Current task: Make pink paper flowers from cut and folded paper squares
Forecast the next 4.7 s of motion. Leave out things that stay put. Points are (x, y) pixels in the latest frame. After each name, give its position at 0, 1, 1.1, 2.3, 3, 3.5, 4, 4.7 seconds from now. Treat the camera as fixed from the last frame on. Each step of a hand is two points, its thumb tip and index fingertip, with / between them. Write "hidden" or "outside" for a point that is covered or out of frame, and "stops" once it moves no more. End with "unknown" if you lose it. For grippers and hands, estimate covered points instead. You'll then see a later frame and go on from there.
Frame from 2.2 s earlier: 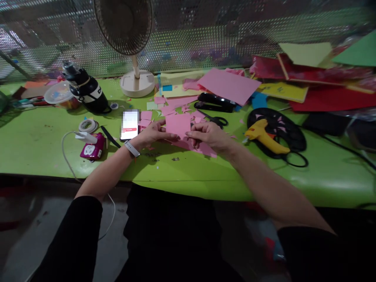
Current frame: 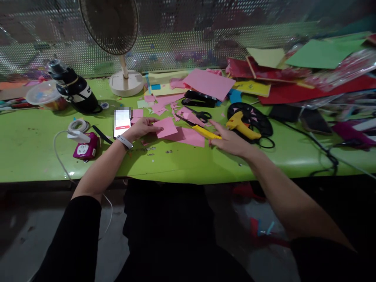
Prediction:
folded pink paper square: (166, 128) (167, 128) (166, 128) (166, 135) (166, 134) (165, 132) stops
yellow and black utility knife: (204, 132) (210, 131) (210, 132) (197, 139) (196, 140) (196, 139) (195, 140) (190, 140)
small pink paper square: (197, 120) (205, 122) stops
left hand: (163, 131)/(163, 124) (162, 131)/(163, 123) (162, 131)/(163, 123) (168, 132)/(167, 132) (168, 129)/(165, 132) (167, 128)/(163, 131) (167, 126)/(161, 130) (167, 124)/(161, 129)
right hand: (207, 142)/(202, 128) (214, 138)/(213, 127) (214, 139)/(213, 128) (203, 144)/(197, 132) (201, 146)/(194, 133) (201, 145)/(194, 133) (199, 145)/(192, 134) (194, 146)/(188, 136)

